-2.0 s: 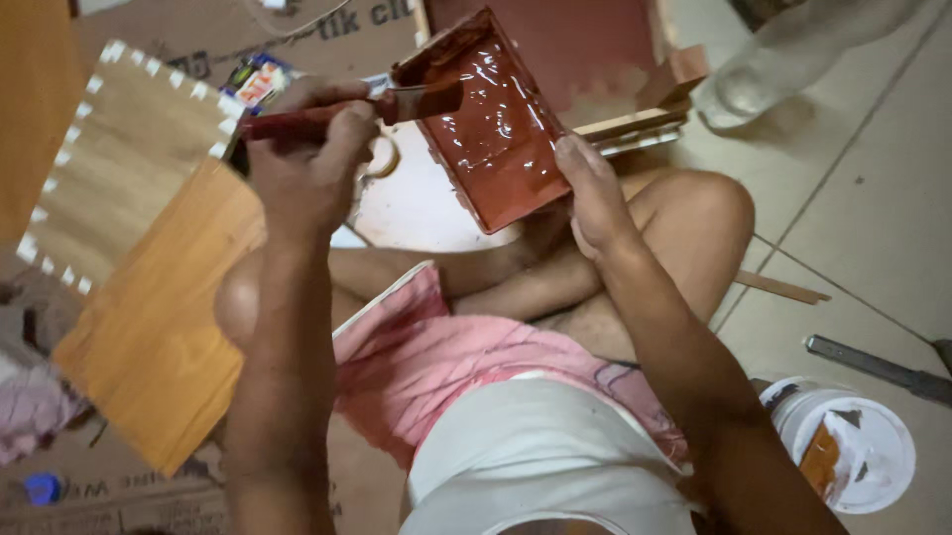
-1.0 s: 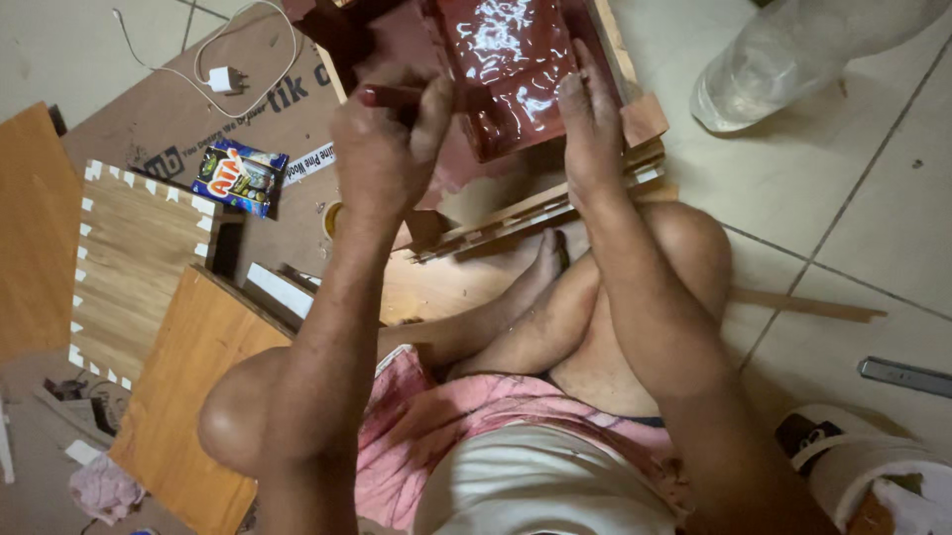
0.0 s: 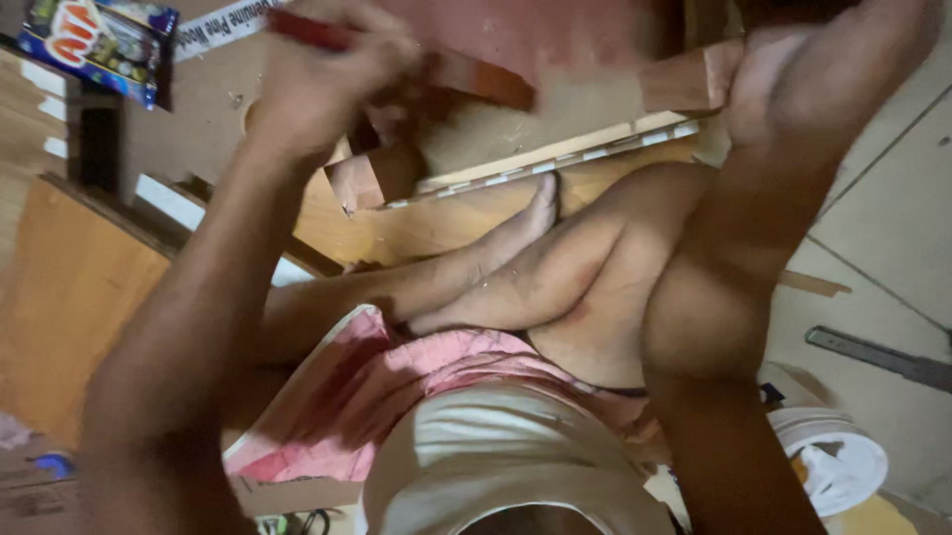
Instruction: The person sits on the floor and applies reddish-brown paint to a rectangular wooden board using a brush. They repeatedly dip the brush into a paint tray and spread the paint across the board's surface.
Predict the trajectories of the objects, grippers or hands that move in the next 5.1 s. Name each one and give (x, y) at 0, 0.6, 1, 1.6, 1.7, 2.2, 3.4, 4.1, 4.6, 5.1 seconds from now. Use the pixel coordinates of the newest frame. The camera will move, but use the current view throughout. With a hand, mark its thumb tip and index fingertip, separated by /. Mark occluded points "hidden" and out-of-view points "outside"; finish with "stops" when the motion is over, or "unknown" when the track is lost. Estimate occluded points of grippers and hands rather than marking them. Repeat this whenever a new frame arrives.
red-handled paintbrush: (405, 59) (450, 96) (559, 36) (487, 55) (532, 44) (458, 98) (529, 135) (489, 87) (443, 13) (435, 103)
rectangular red paint tray: outside outside outside outside outside (733, 7) (750, 11) (726, 22) (733, 20) (728, 13)
left hand: (399, 44)/(402, 56) (456, 135)/(470, 117) (574, 71)/(549, 83) (520, 74)/(527, 74) (542, 60)/(561, 47) (459, 142)/(435, 124) (545, 145)/(570, 114) (484, 67)/(496, 48) (466, 42)/(475, 20) (430, 102)/(437, 85)
right hand: (899, 4)/outside outside outside outside outside outside outside outside outside outside

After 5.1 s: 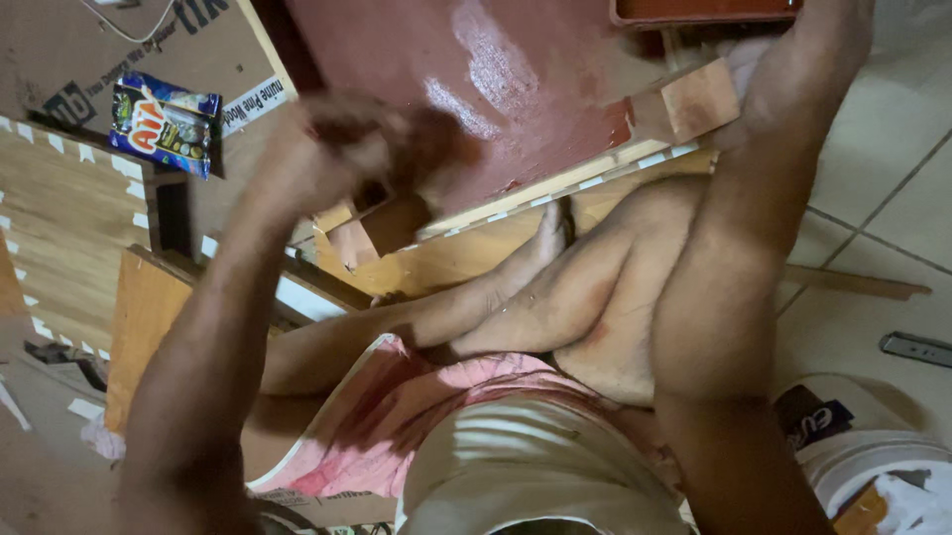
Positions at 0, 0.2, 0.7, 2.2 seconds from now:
red-handled paintbrush: (399, 143) (332, 64) hidden hidden
rectangular red paint tray: (702, 12) (690, 4) outside (717, 9)
left hand: (393, 143)/(399, 126) (349, 52)/(347, 32) unknown

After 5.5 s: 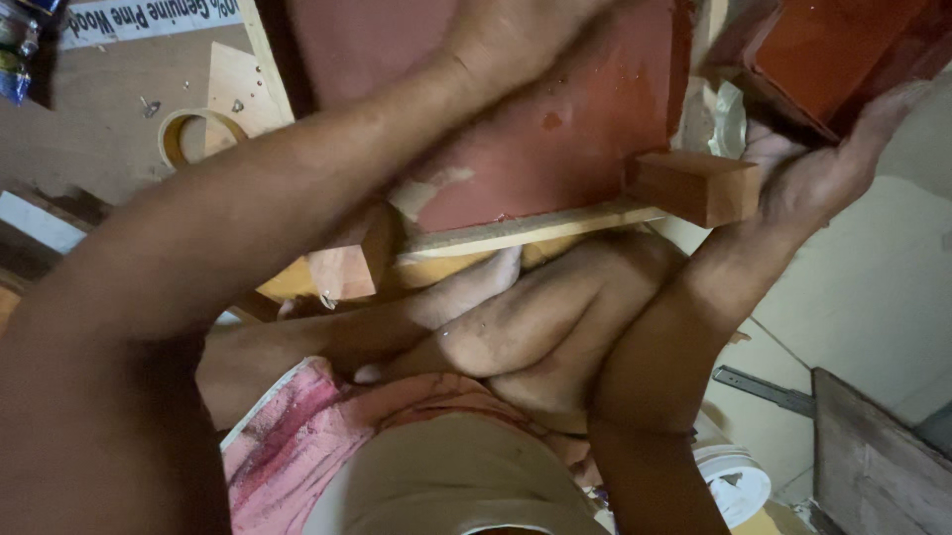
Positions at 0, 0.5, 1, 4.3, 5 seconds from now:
right hand: (902, 108)/(899, 62) (907, 106)/(894, 50) (890, 98)/(842, 49) (923, 100)/(911, 29) (907, 105)/(908, 42)

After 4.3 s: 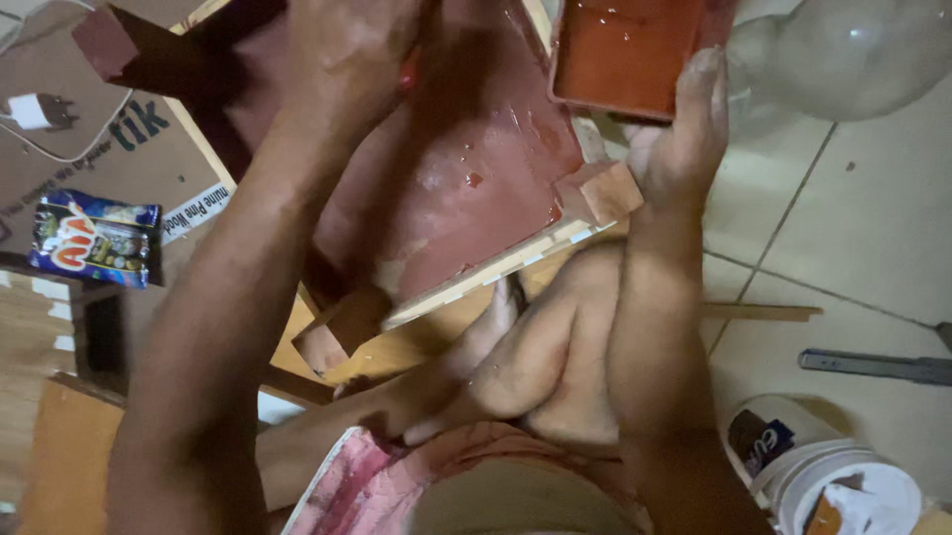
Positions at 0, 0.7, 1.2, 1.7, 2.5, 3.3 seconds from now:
red-handled paintbrush: (414, 53) (467, 46) (440, 41) hidden hidden hidden
rectangular red paint tray: (632, 51) (645, 47) (648, 44) (645, 16) outside outside
left hand: (428, 25)/(434, 11) (449, 38)/(477, 10) (440, 22)/outside outside (403, 11)/(404, 7) (415, 2)/outside
right hand: (715, 60)/(692, 12) (720, 66)/(704, 20) (719, 69)/(707, 18) (703, 64)/(689, 10) (689, 53)/(665, 14) (686, 49)/(666, 14)

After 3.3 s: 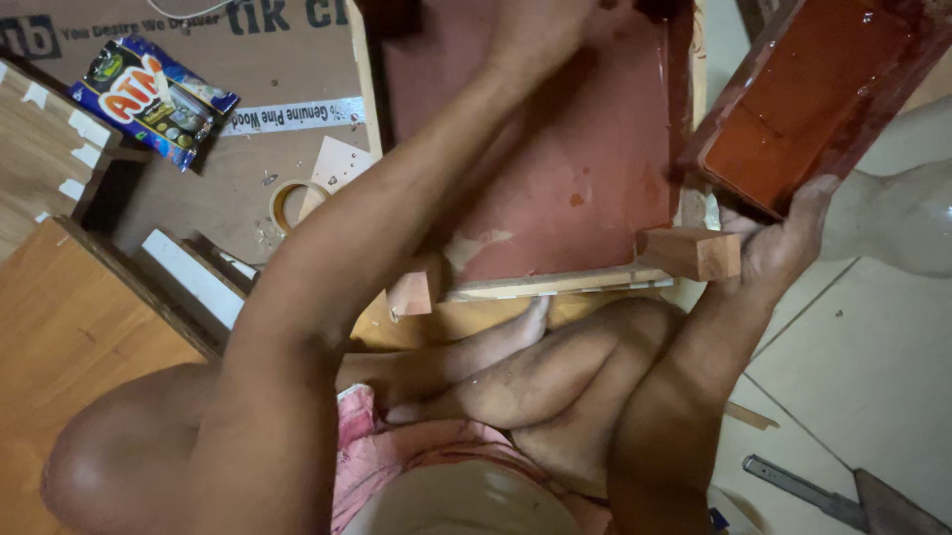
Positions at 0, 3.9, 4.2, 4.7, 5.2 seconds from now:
rectangular red paint tray: (811, 98) (808, 119) stops
left hand: (617, 18)/(618, 13) outside outside outside outside
right hand: (834, 178)/(813, 137) (828, 186)/(831, 143) stops

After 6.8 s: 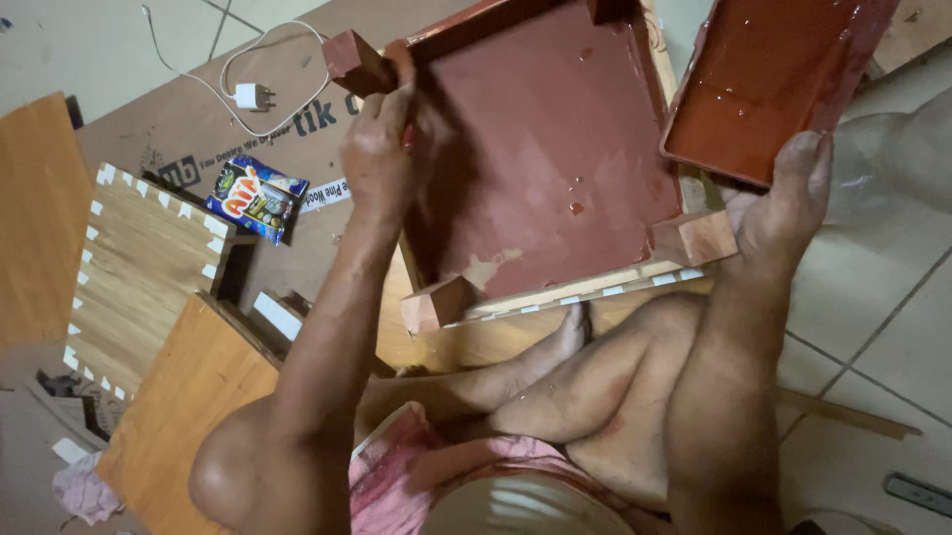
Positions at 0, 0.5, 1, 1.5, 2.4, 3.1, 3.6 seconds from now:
red-handled paintbrush: (406, 95) (417, 82) (404, 93) (427, 88) (448, 101) (493, 8) (457, 45)
rectangular red paint tray: (773, 83) (774, 84) (776, 84) (776, 88) (766, 99) (762, 101) (759, 107)
left hand: (413, 102)/(408, 91) (420, 90)/(410, 79) (423, 99)/(418, 75) (425, 104)/(422, 77) (457, 116)/(461, 95) (519, 9)/(507, 10) (449, 52)/(469, 25)
right hand: (812, 138)/(818, 94) (808, 139)/(811, 98) (811, 143)/(807, 100) (811, 144)/(810, 101) (809, 148)/(812, 110) (799, 149)/(801, 113) (794, 154)/(800, 116)

